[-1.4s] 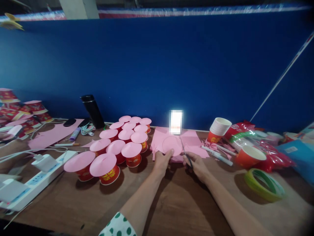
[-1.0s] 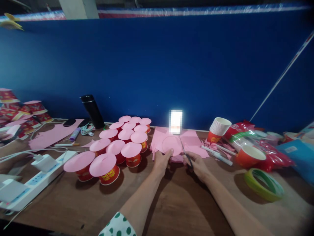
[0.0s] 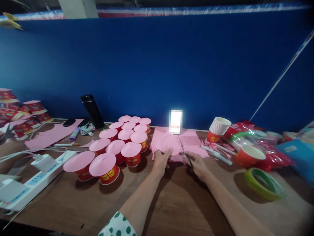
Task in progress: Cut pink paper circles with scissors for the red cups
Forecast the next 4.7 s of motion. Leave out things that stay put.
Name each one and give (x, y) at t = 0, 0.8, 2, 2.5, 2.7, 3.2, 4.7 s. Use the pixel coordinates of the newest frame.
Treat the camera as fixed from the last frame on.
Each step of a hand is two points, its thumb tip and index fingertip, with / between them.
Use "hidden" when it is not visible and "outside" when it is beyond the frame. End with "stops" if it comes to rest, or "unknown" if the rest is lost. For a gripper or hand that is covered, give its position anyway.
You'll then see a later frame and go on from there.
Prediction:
dark-handled scissors: (184, 153) (185, 153) (185, 153) (185, 153) (185, 153) (187, 151) (193, 150)
pink paper piece with traced circle: (171, 145) (172, 145) (171, 145) (171, 145) (171, 145) (170, 145) (180, 150)
left hand: (172, 148)/(171, 154) (173, 149)/(172, 158) (173, 148)/(171, 155) (173, 148)/(171, 155) (172, 148)/(171, 155) (172, 148)/(171, 153) (177, 156)/(174, 161)
right hand: (182, 156)/(179, 154) (182, 156)/(180, 154) (183, 156)/(180, 154) (182, 156)/(180, 154) (182, 156)/(180, 154) (183, 154)/(183, 149) (187, 153)/(188, 149)

